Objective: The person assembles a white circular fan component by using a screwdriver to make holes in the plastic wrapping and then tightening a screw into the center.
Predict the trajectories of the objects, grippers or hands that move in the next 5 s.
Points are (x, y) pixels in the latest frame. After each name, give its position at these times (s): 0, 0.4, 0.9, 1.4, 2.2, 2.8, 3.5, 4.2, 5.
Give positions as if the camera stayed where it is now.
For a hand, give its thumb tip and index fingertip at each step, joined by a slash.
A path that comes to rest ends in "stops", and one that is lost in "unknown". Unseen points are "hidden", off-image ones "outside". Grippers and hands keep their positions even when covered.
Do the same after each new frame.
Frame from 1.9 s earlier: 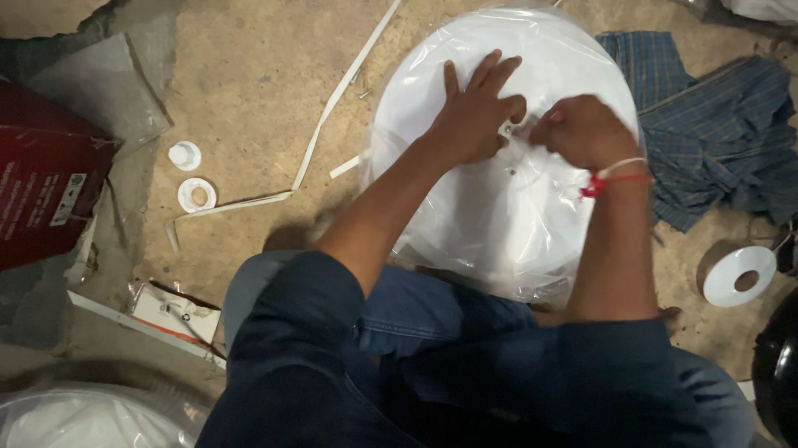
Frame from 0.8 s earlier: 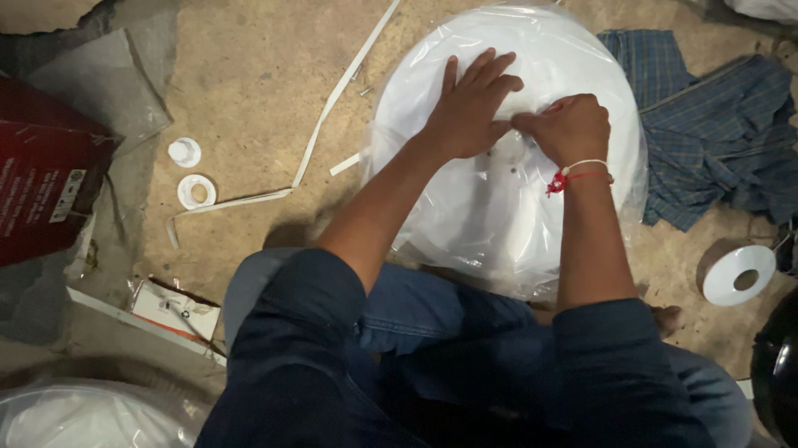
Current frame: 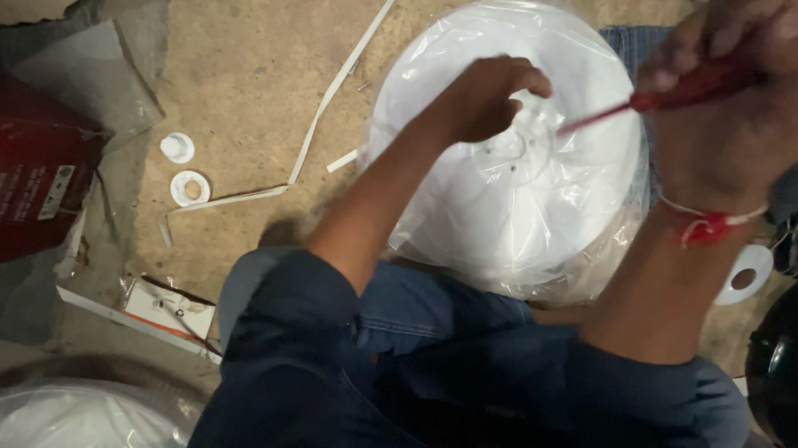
red screwdriver: (667, 95) (598, 87) (592, 83) (587, 89) (578, 83) (585, 88) (589, 78) (571, 86) (612, 94)
left hand: (518, 110)/(545, 95) (532, 114)/(540, 113) (534, 115)/(543, 106) (541, 120)/(536, 103) (545, 122)/(526, 102) (551, 120)/(536, 103) (544, 121)/(543, 99) (530, 124)/(535, 108) (489, 169)/(519, 117)
right hand: (729, 25)/(682, 67) (683, 40)/(645, 72) (647, 42)/(647, 43) (616, 73)/(630, 58) (594, 88)/(643, 30) (619, 72)/(655, 49) (597, 84)/(639, 28) (597, 88)/(612, 52) (604, 87)/(632, 59)

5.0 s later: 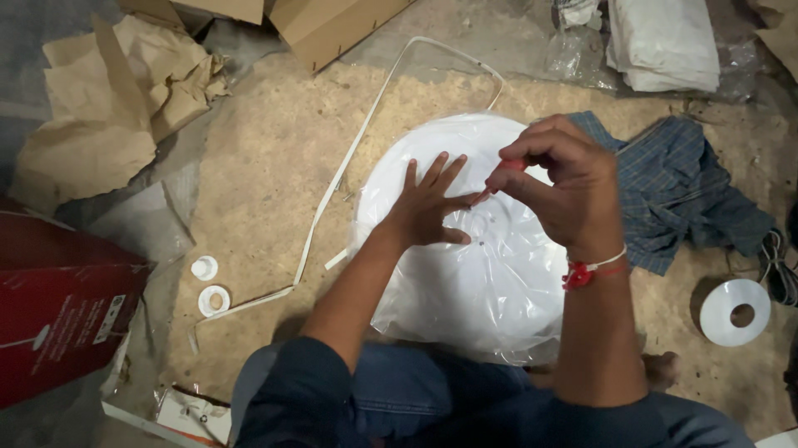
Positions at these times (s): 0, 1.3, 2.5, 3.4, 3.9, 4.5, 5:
red screwdriver: (501, 177) (507, 177) (546, 171) (513, 172) (511, 171) (509, 176) (535, 197)
left hand: (466, 246)/(480, 199) (467, 211)/(471, 208) (451, 201)/(450, 185) (501, 253)/(503, 189) stops
right hand: (495, 173)/(504, 153) (534, 165)/(532, 139) (574, 148)/(600, 122) (515, 150)/(537, 119) (515, 149)/(537, 118) (515, 157)/(532, 147) (556, 182)/(573, 195)

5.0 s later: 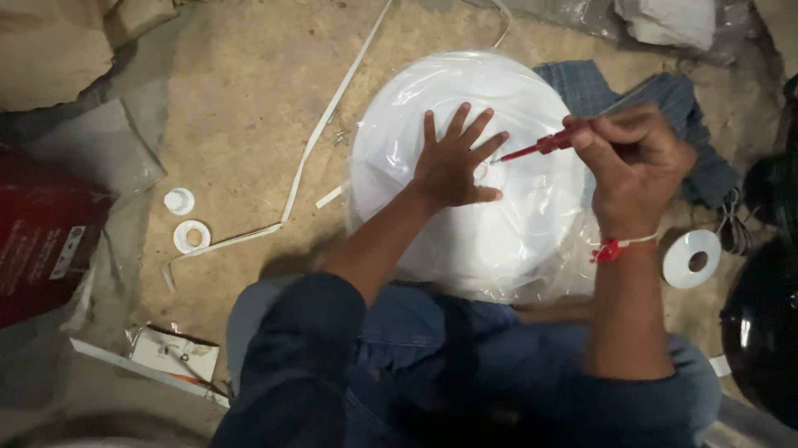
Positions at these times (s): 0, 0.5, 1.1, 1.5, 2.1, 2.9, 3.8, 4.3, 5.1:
red screwdriver: (555, 142) (545, 145) (571, 126) (519, 98) (530, 118) (541, 119) (539, 145) (536, 147) (564, 130)
left hand: (495, 201)/(503, 136) (494, 202)/(503, 137) (495, 202)/(502, 137) (497, 202)/(505, 135) (499, 201)/(506, 134) (501, 195)/(508, 128) (498, 169)/(471, 99) (488, 168)/(469, 96) (504, 218)/(517, 137)
right hand: (581, 128)/(596, 143) (600, 114)/(590, 120) (645, 91)/(621, 91) (518, 102)/(514, 106) (579, 74)/(564, 78) (628, 48)/(573, 103) (504, 174)/(539, 165) (503, 173)/(534, 164) (633, 78)/(605, 114)

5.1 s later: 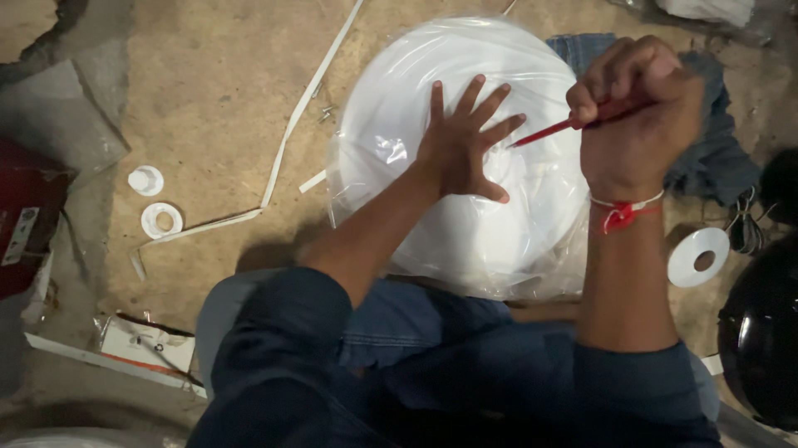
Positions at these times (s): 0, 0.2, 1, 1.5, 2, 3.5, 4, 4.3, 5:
red screwdriver: (581, 121) (571, 119) (572, 128) (561, 123) (563, 124) (580, 127) (577, 106) (576, 104) (587, 123)
left hand: (500, 207)/(522, 119) (499, 208)/(522, 119) (501, 210)/(525, 118) (500, 211)/(521, 117) (498, 212)/(520, 118) (501, 189)/(512, 129) stops
right hand: (671, 66)/(630, 105) (651, 68)/(613, 109) (649, 78)/(606, 115) (643, 75)/(607, 105) (621, 96)/(619, 91) (674, 73)/(633, 85) (672, 39)/(641, 43) (672, 68)/(638, 75) (700, 61)/(625, 104)

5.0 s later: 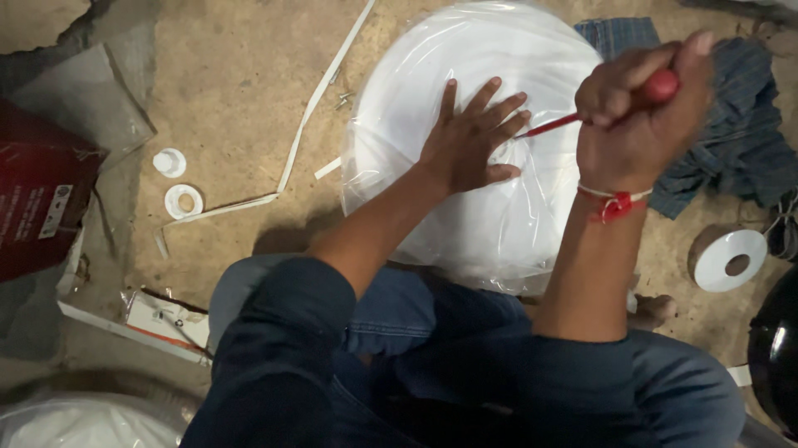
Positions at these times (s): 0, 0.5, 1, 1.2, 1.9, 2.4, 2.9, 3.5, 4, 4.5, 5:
red screwdriver: (592, 111) (556, 128) (543, 123) (547, 122) (555, 120) (555, 121) (559, 118) (556, 126) (562, 165) (558, 136) (678, 110)
left hand: (511, 177)/(524, 116) (508, 173)/(521, 111) (499, 137)/(502, 130) (497, 139)/(498, 129) (500, 146)/(508, 137) (502, 145)/(504, 145) (483, 151)/(503, 146) (507, 143)/(507, 115) (494, 130)/(501, 113) (509, 138)/(500, 114) (502, 177)/(521, 125)
right hand: (712, 46)/(632, 91) (515, 139)/(553, 143) (522, 145)/(534, 145) (540, 123)/(543, 132) (519, 138)/(547, 138) (521, 146)/(554, 136) (515, 140)/(559, 131) (522, 156)/(544, 142) (514, 138)/(524, 145) (530, 149)/(556, 150) (767, 41)/(701, 87)

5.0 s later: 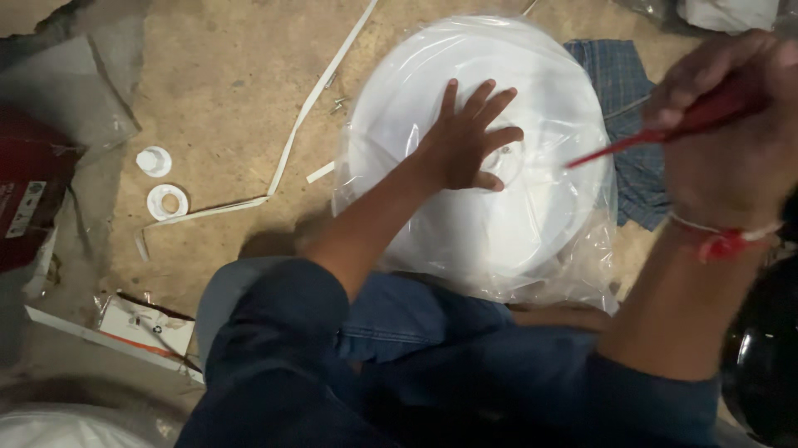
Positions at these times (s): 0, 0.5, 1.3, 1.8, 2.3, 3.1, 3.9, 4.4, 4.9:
red screwdriver: (667, 128) (604, 121) (604, 118) (592, 127) (586, 127) (583, 112) (595, 101) (597, 100) (592, 106)
left hand: (495, 188)/(514, 138) (497, 178)/(515, 141) (497, 149)/(500, 139) (498, 154)/(494, 137) (524, 145)/(546, 129) (548, 145)/(541, 133) (550, 137)/(549, 126) (548, 137)/(545, 126) (551, 144)/(540, 130)
right hand: (748, 68)/(688, 108) (687, 76)/(649, 109) (702, 71)/(661, 106) (693, 78)/(655, 103) (675, 86)/(638, 101) (643, 93)/(628, 75) (655, 89)/(659, 53) (663, 86)/(652, 66) (647, 101)/(636, 74)

